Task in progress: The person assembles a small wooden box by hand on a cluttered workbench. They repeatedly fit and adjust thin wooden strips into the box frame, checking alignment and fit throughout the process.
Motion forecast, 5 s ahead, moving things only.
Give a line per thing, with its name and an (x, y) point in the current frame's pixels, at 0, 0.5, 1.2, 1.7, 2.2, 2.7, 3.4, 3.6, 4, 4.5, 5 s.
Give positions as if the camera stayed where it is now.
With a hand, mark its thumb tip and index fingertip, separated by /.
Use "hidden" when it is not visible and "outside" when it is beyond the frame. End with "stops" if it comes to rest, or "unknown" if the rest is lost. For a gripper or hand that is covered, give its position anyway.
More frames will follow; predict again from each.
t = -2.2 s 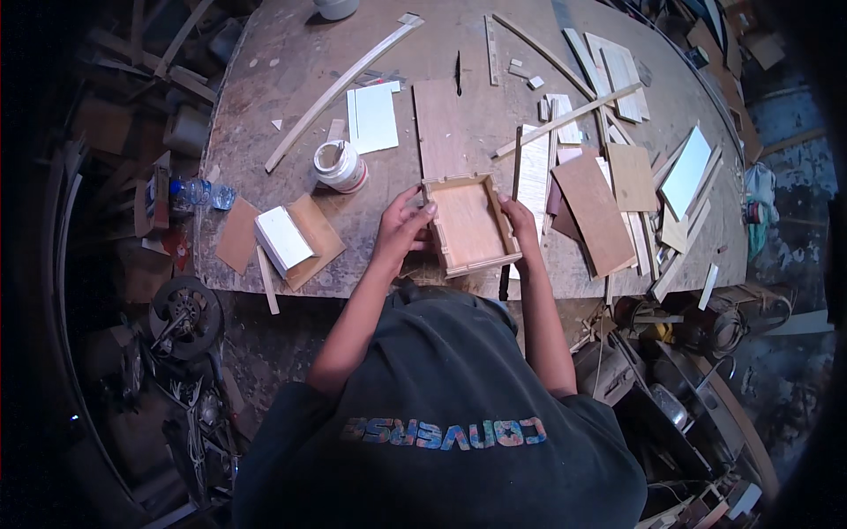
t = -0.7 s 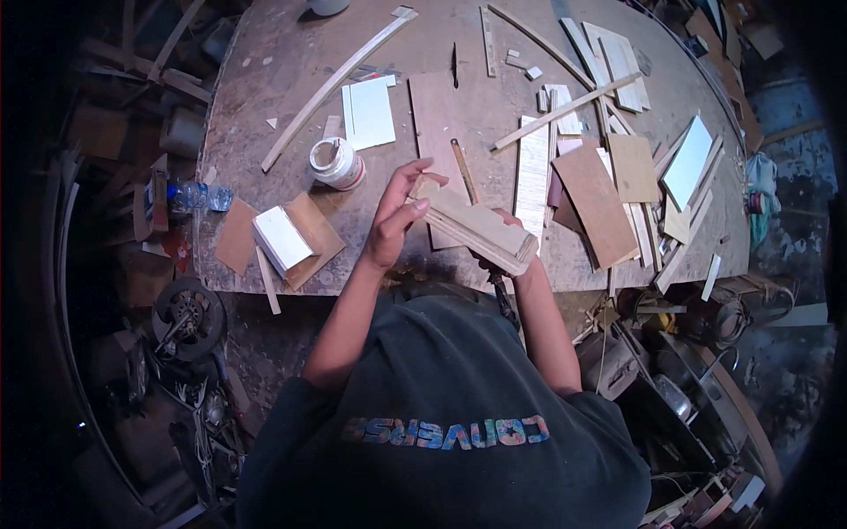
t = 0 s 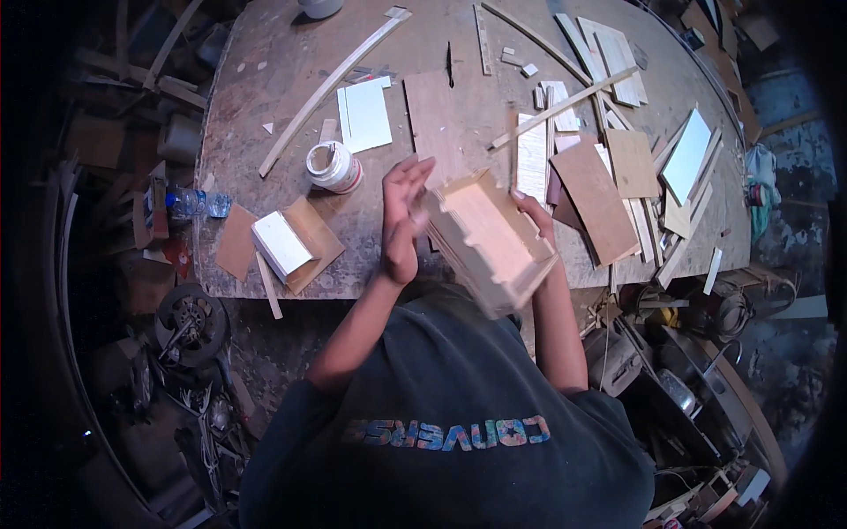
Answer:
small open wooden box: (486, 242) (465, 227) (459, 224) (456, 221) (455, 219) (455, 218) (492, 224) (497, 213) (480, 223) (457, 211) (435, 177)
thin hacksaw blade with black handle: (513, 179) (518, 178) (517, 181) (517, 187) (508, 193) (505, 197) (490, 187) (507, 176) (530, 169) (512, 191) (485, 186)
left hand: (419, 202)/(426, 163) (414, 179)/(424, 172) (405, 181)/(414, 176) (410, 185)/(416, 185) (416, 188)/(411, 175) (433, 194)/(421, 173) (427, 188)/(433, 187) (425, 190)/(432, 190) (423, 190)/(429, 175) (421, 195)/(435, 199) (425, 183)/(417, 193)
right hand: (514, 189)/(492, 197) (503, 193)/(497, 187) (497, 193)/(493, 187) (493, 197)/(497, 187) (495, 202)/(496, 191) (501, 187)/(489, 189) (501, 196)/(481, 203) (516, 186)/(491, 196) (517, 179)/(496, 192) (502, 179)/(498, 183) (489, 199)/(487, 181)

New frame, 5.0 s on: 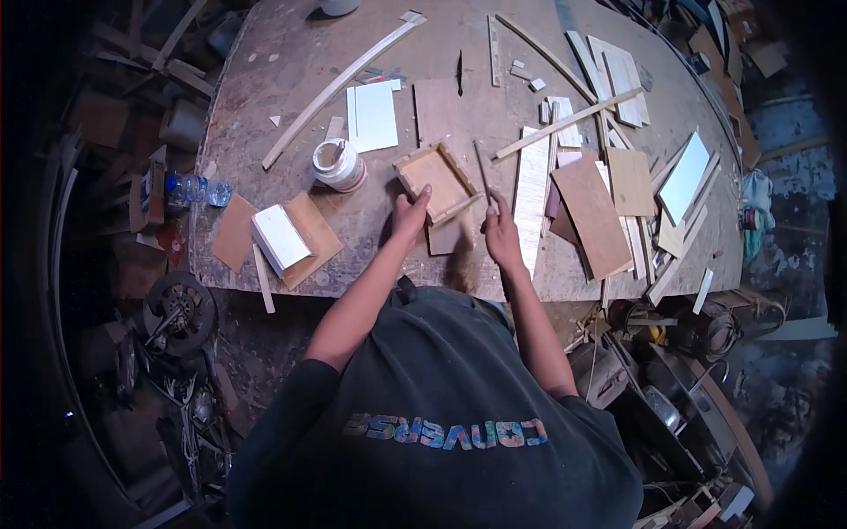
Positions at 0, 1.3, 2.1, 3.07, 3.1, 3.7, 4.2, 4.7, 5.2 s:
thin hacksaw blade with black handle: (488, 196) (448, 223) (453, 235) (457, 244) (454, 239) (455, 245) (464, 242) (448, 216) (460, 242)
left hand: (428, 188)/(419, 197) (441, 223)/(440, 219) stops
right hand: (491, 208)/(490, 191) (456, 237)/(453, 224) (455, 245)/(456, 240) (455, 237)/(457, 234) (456, 238)/(458, 235) (460, 252)/(460, 250) (467, 252)/(468, 251) (457, 227)/(460, 226) (463, 245)/(465, 242)

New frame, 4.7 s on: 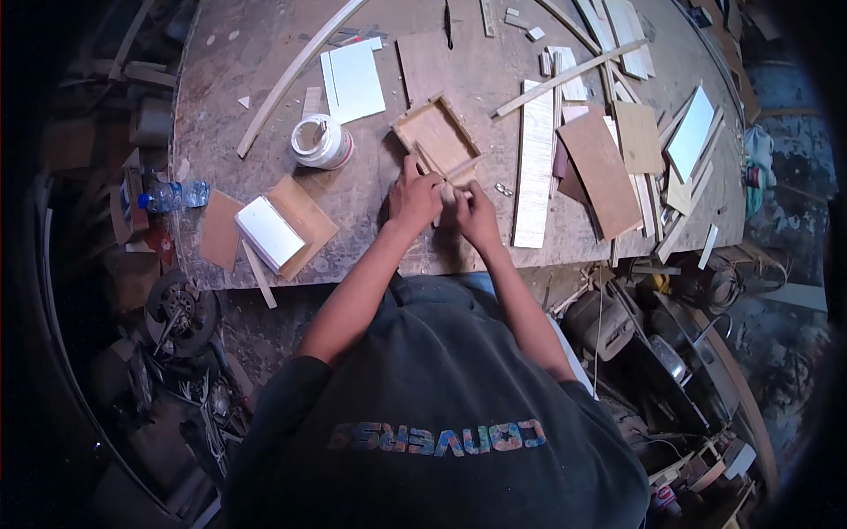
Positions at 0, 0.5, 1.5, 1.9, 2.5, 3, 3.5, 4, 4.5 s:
thin hacksaw blade with black handle: (449, 184) (465, 212) (463, 210) (443, 183) (442, 181) (462, 210) (462, 202) (457, 194) (468, 205)
right hand: (460, 195)/(462, 194) (468, 215)/(469, 211) (466, 212)/(467, 209) (457, 200)/(459, 197) (457, 197)/(459, 195) (467, 217)/(467, 216) (470, 216)/(471, 215) (461, 202)/(464, 200) (474, 219)/(475, 215)

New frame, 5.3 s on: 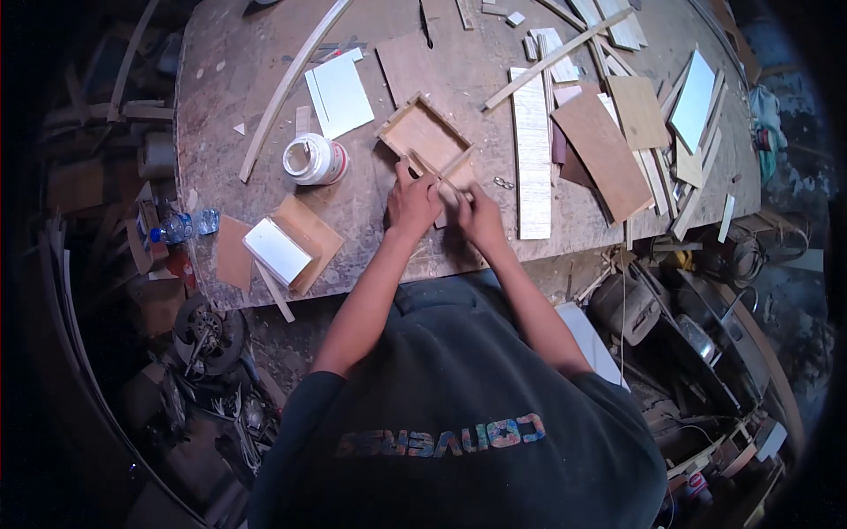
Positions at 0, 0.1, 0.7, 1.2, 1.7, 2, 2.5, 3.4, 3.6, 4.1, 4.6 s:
small open wooden box: (425, 138) (425, 138) (420, 139) (421, 139) (419, 134) (420, 134) (421, 138) (433, 141) (451, 175) (454, 196) (433, 211)
thin hacksaw blade with black handle: (454, 189) (439, 180) (466, 206) (467, 208) (465, 200) (442, 175) (467, 209) (535, 202) (517, 194) (496, 182) (470, 185)
left hand: (433, 188)/(432, 178) (434, 190)/(433, 180) (432, 188)/(431, 177) (431, 190)/(431, 181) (432, 184)/(431, 172) (432, 186)/(431, 175) (431, 186)/(430, 176) (424, 176)/(416, 163) (426, 194)/(423, 186) (434, 240)/(432, 222) (372, 184)/(381, 178)
right hand: (461, 197)/(464, 197) (451, 185)/(454, 185) (474, 214)/(476, 213) (469, 207)/(472, 206) (472, 210)/(475, 209) (457, 187)/(460, 186) (473, 216)/(474, 214) (525, 202)/(527, 200) (524, 168)/(506, 177) (495, 172)/(487, 192) (468, 186)/(463, 206)

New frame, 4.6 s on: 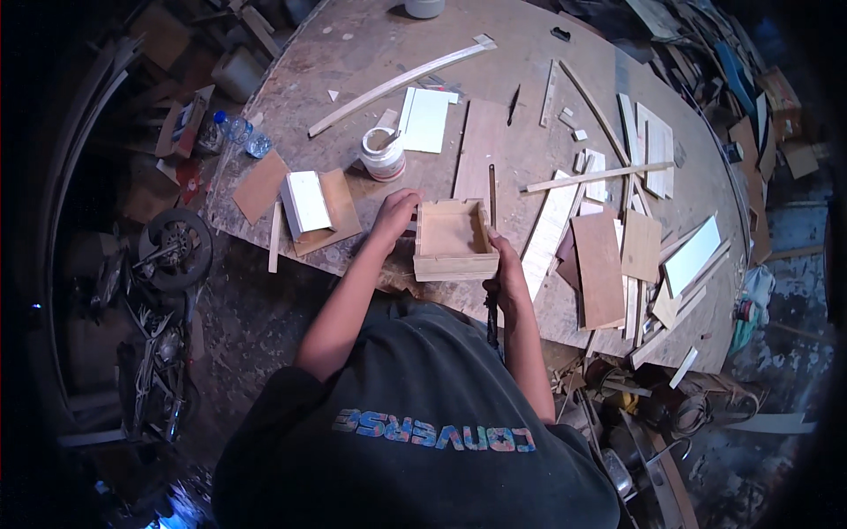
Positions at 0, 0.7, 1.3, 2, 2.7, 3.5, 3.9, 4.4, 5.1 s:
thin hacksaw blade with black handle: (494, 231) (487, 238) (489, 234) (503, 241) (506, 245) (497, 259) (495, 259) (506, 248) (500, 251)
left hand: (419, 195)/(425, 197) (428, 200)/(422, 200) (418, 210)/(433, 210) (423, 228)/(435, 209) (424, 242)/(440, 205) (426, 258)/(439, 219) (425, 258)/(438, 223) (427, 262)/(443, 231) (435, 222)/(445, 231)
right hand: (494, 231)/(480, 247) (476, 237)/(471, 239) (470, 235)/(479, 226) (483, 244)/(493, 248) (484, 260)/(489, 234) (482, 270)/(484, 251) (482, 268)/(488, 256) (503, 233)/(500, 238) (489, 242)/(496, 246)

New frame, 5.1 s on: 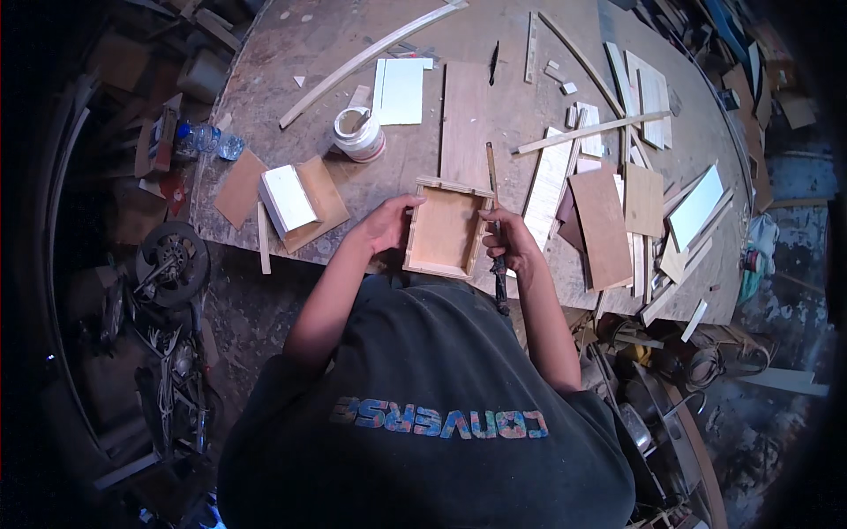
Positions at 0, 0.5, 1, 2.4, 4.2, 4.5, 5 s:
small open wooden box: (447, 229) (444, 226) (445, 208) (440, 232) (460, 150) (466, 154) (465, 155)
thin hacksaw blade with black handle: (496, 222) (494, 220) (491, 193) (464, 169) (499, 209) (495, 219) (462, 202)
left hand: (423, 200)/(436, 206) (421, 194)/(433, 202) (415, 185)/(425, 196) (438, 202)/(432, 193) (451, 163)/(441, 154) (449, 183)/(445, 163) (449, 190)/(451, 184)
right hand: (483, 215)/(492, 217) (481, 206)/(483, 211) (488, 198)/(489, 175) (467, 194)/(454, 202) (501, 215)/(501, 201) (492, 226)/(497, 206) (467, 232)/(467, 205)

